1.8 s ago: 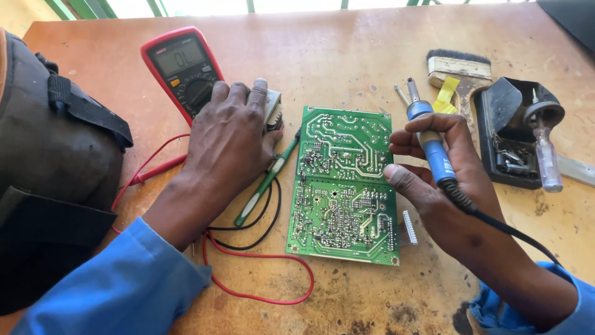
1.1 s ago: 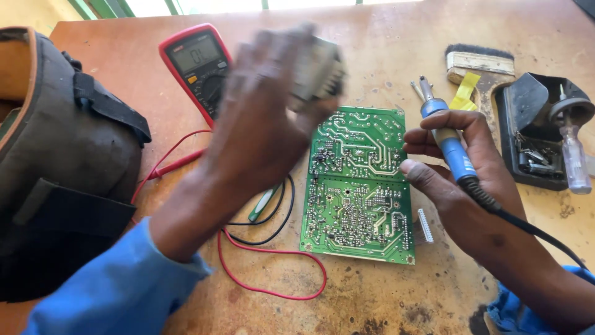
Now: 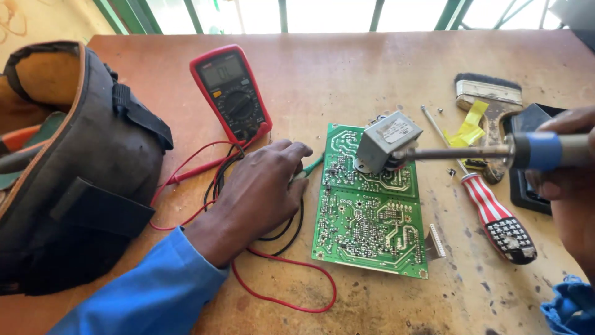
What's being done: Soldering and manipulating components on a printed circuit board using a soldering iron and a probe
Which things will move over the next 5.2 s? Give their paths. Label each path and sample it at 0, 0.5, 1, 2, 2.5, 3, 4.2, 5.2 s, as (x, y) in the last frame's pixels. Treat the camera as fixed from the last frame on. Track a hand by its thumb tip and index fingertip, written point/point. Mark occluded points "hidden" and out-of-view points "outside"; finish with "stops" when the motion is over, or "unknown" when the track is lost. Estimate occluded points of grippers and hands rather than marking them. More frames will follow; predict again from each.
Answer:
blue and grey soldering iron: (537, 151) (512, 189) (486, 188) outside (575, 132) (510, 157) (478, 174) (476, 177)
green toothbrush: (305, 171) (278, 139) (315, 189) (288, 145) (219, 114) (283, 143) (331, 200) (335, 209)
green printed circuit board: (370, 197) (370, 197) (366, 195) (358, 190) stops
left hand: (303, 179)/(309, 155) (276, 162)/(274, 155) (340, 277)/(317, 193) (306, 154)/(291, 171) (252, 114)/(253, 133) (306, 150)/(289, 181) (343, 208)/(336, 204) (348, 220)/(342, 217)
right hand: (570, 145)/(556, 130) (545, 174)/(533, 169) (519, 173)/(493, 169) outside unknown

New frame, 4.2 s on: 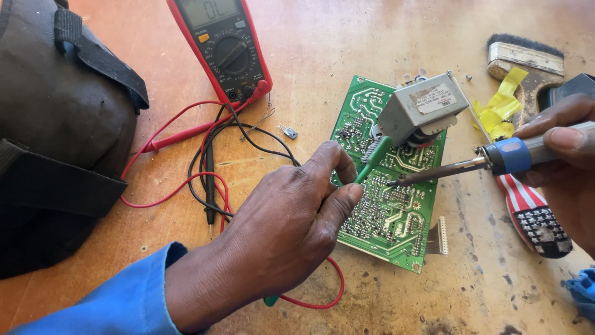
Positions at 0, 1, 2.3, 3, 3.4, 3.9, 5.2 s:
blue and grey soldering iron: (509, 156) (509, 160) (527, 159) (516, 155) (503, 148) (507, 154) (525, 157)
green toothbrush: (353, 184) (358, 195) (346, 223) (341, 228) (340, 228) (342, 200) (341, 220)
left hand: (358, 191)/(349, 186) (365, 207)/(356, 201) (328, 233)/(324, 242) (322, 235)/(323, 245) (327, 237)/(329, 245) (337, 208)/(332, 214) (333, 228)/(320, 246)
right hand: (553, 135)/(535, 136) (551, 140)/(532, 139) (575, 127)/(546, 147) (559, 129)/(535, 135) (541, 120)/(516, 130) (545, 128)/(524, 142) (566, 132)/(544, 141)

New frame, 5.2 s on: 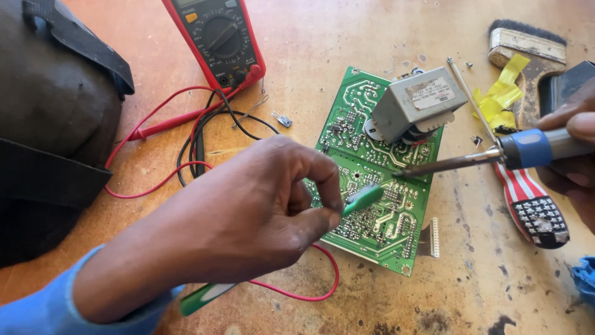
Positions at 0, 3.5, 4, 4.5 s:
blue and grey soldering iron: (528, 149) hidden hidden (513, 153)
green toothbrush: (340, 214) (336, 217) (231, 188) (262, 177)
thin piece of solder wire: (258, 103) (258, 103) (258, 103) (278, 102)
left hand: (331, 223)/(319, 241) (305, 227)/(305, 238) (258, 116)/(222, 146) (246, 112)/(244, 119)

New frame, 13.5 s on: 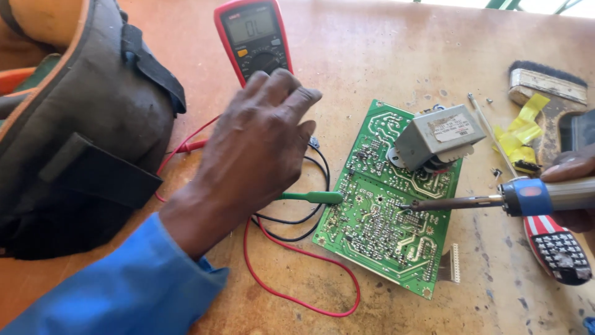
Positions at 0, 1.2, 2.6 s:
blue and grey soldering iron: (528, 197) (527, 212) (546, 197)
green toothbrush: (290, 196) (373, 221) (341, 253)
left hand: (314, 129)/(320, 103) (367, 225)/(359, 227) (333, 250)/(319, 261)
right hand: (542, 176)/(574, 217) outside/(573, 190) (568, 203)/(565, 176)

